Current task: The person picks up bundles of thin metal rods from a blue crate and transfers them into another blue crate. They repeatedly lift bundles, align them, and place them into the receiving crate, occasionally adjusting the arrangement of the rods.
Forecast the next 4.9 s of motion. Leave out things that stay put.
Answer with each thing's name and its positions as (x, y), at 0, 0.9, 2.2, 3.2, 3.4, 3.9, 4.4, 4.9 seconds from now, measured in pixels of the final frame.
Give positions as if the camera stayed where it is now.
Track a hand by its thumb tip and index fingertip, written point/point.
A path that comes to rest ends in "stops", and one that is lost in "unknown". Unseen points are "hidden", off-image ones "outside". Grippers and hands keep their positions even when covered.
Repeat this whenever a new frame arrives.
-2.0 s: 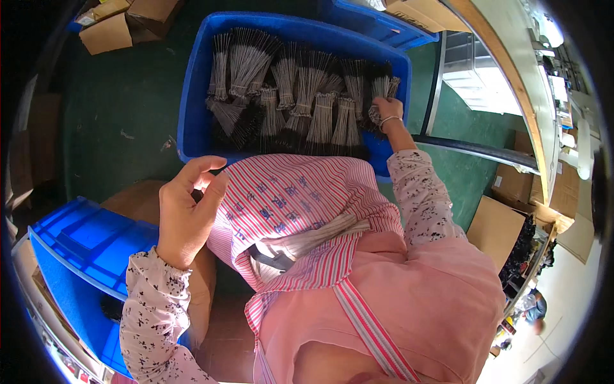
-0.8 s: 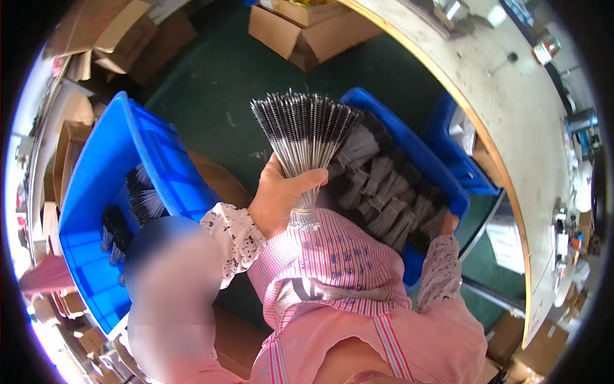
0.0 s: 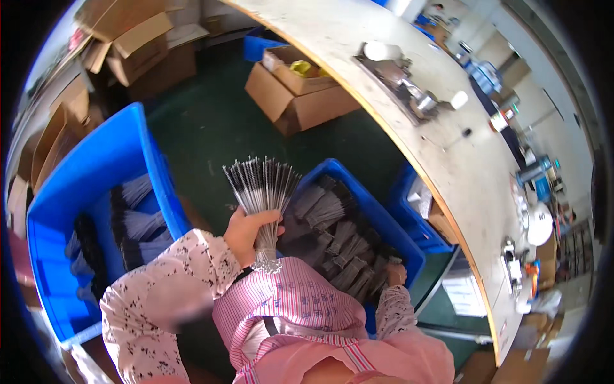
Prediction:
bundle of black-tipped metal rods: (263, 204) (256, 191) (261, 208) (266, 203) (268, 201) (268, 198) (255, 194) (245, 177)
bundle of black-tipped metal rods: (382, 269) (329, 176) (489, 206) stops
bundle of black-tipped metal rods: (328, 206) (328, 206) (328, 206) (340, 201) (334, 197) (335, 200) (325, 182) (301, 162)
left hand: (275, 212)/(275, 205) (274, 197)/(264, 194) (273, 208)/(274, 209) (277, 209)/(273, 206) (280, 208)/(274, 206) (280, 206)/(275, 202) (267, 201)/(263, 197) (261, 184)/(266, 175)
right hand: (388, 267)/(399, 268) (371, 174)/(365, 178) (488, 215)/(503, 194) (321, 207)/(330, 208) (311, 200)/(336, 207) (320, 201)/(332, 206) (305, 212)/(322, 192) (279, 207)/(306, 175)

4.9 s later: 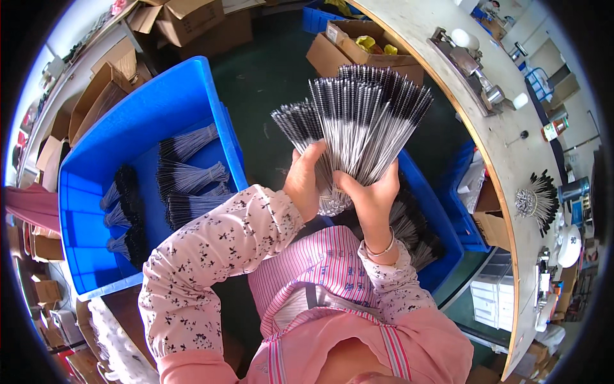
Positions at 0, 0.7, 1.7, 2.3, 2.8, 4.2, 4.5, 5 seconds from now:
bundle of black-tipped metal rods: (305, 139) (304, 140) (300, 136) (307, 148) (178, 103) hidden hidden hidden
bundle of black-tipped metal rods: (365, 130) (351, 132) (372, 117) (323, 130) (215, 95) hidden hidden hidden
left hand: (322, 148)/(326, 140) (335, 154)/(339, 146) (314, 141)/(345, 127) (330, 123)/(342, 125) (210, 121)/(193, 88) (334, 156)/(341, 134) (331, 196)/(345, 173) (314, 219)/(332, 191)
right hand: (340, 172)/(370, 143) (343, 173)/(362, 143) (392, 158)/(372, 147) (363, 165)/(358, 146) (266, 210)/(259, 182) (376, 229)/(375, 228) (408, 230)/(411, 236) (423, 265)/(422, 269)

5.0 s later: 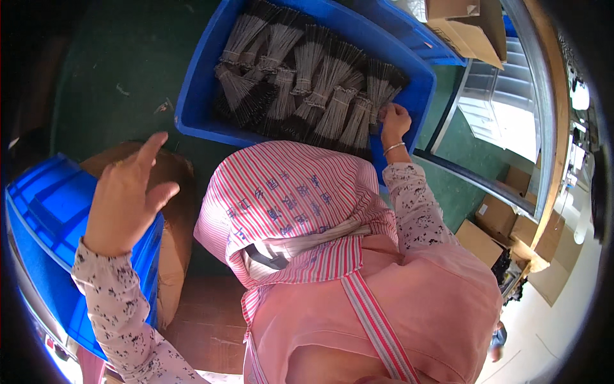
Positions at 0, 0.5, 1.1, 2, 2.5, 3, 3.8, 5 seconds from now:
bundle of black-tipped metal rods: (357, 123) (353, 121) (198, 148) (132, 124) (84, 126) (83, 113) (82, 112) (79, 177)
bundle of black-tipped metal rods: (333, 117) (333, 117) (333, 117) (368, 98) (171, 89) (163, 79) (155, 82) (113, 84)
bundle of black-tipped metal rods: (331, 75) (331, 75) (331, 75) (331, 75) (331, 75) (331, 75) (328, 77) (224, 7)
left hand: (167, 187)/(160, 133) (169, 191)/(166, 134) (155, 125)/(213, 141) (104, 120)/(189, 97) (76, 151)/(150, 79) (99, 162)/(169, 64) (98, 133)/(155, 70) (143, 189)/(136, 144)
right hand: (386, 102)/(387, 105) (349, 112)/(372, 111) (229, 222)/(217, 218) (340, 97)/(368, 85) (225, 270)/(177, 202) (317, 63)/(342, 63) (318, 79)/(315, 81) (192, 115)/(171, 102)

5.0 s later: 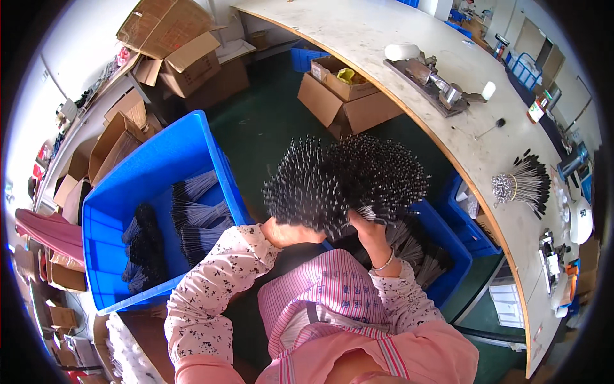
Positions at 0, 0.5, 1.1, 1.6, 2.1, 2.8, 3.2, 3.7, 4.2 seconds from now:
bundle of black-tipped metal rods: (302, 187) (259, 177) (206, 194) (131, 221) (161, 216) (189, 212) hidden hidden hidden
bundle of black-tipped metal rods: (350, 178) (305, 168) (234, 175) (137, 196) (174, 199) (196, 197) hidden hidden hidden
bundle of black-tipped metal rods: (391, 182) (362, 161) (276, 151) (185, 159) (193, 174) hidden hidden hidden hidden
bundle of black-tipped metal rods: (395, 230) (395, 230) (395, 230) (395, 230) (395, 230) (395, 230) (395, 230) (398, 225) (414, 231)
left hand: (325, 220)/(335, 203) (306, 223)/(314, 181) (237, 203)/(241, 168) (130, 205)/(135, 193) (164, 201)/(174, 194) (195, 204)/(202, 210) (190, 177)/(188, 163) (323, 207)/(330, 192) (315, 202)/(312, 189)
right hand: (343, 216)/(343, 203) (333, 200)/(342, 181) (273, 186)/(275, 162) (188, 171)/(196, 167) (179, 171)/(183, 157) (383, 182)/(380, 186) (426, 282)/(425, 284) (380, 232)/(392, 240) (413, 235)/(410, 237)

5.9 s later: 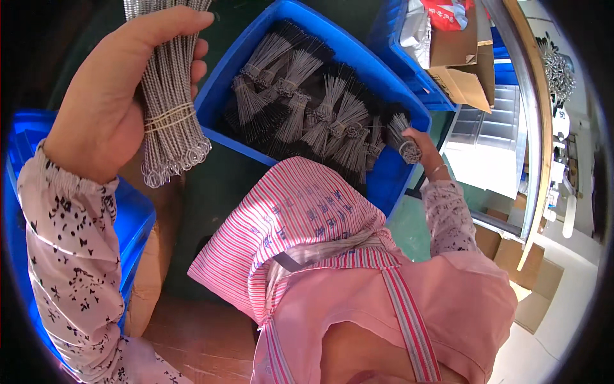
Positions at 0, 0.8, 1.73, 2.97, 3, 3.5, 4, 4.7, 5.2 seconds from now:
bundle of black-tipped metal rods: (168, 82) (163, 21) (139, 45) (147, 43) (141, 44) (69, 78) hidden (41, 196) (31, 208)
bundle of black-tipped metal rods: (401, 134) outside (189, 35) (192, 37) (190, 35) (122, 34) hidden (35, 161) hidden
bundle of black-tipped metal rods: (375, 139) (375, 139) (375, 139) (407, 96) (401, 85) (274, 44) (216, 150) (210, 163) (201, 89)
left hand: (199, 19)/(197, 28) outside outside outside outside unknown
right hand: (407, 132)/(404, 136) outside (410, 115)/(409, 115) (391, 126)/(413, 106) (388, 121)/(410, 96) (279, 111)/(298, 33) (229, 214)/(225, 167) (224, 214)/(214, 177) (211, 183)/(234, 99)

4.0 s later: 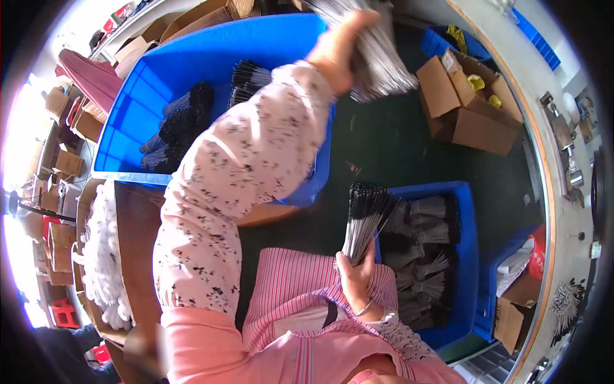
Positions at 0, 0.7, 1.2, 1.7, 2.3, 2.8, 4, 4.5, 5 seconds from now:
bundle of black-tipped metal rods: (350, 43) (271, 90) (269, 84) stops
bundle of black-tipped metal rods: (382, 48) (283, 70) stops
bundle of black-tipped metal rods: (365, 223) (357, 224) (408, 192) (387, 211) (383, 216) (387, 241) (395, 237) (394, 237) (349, 196)
left hand: (371, 21)/(377, 25) (270, 49)/(252, 40) (418, 238)/(389, 162) (394, 240)/(400, 222) (396, 245)/(398, 235) (397, 245)/(402, 246) (404, 260)/(406, 244) (405, 254)/(411, 247) (377, 249)/(386, 214)
right hand: (339, 256)/(364, 235) (341, 253)/(357, 233) (379, 233)/(423, 216) (414, 221)/(417, 221) (406, 223)/(410, 222) (413, 233)/(410, 240) (420, 243)/(417, 254) (403, 250)/(405, 251) (422, 242)/(405, 224)

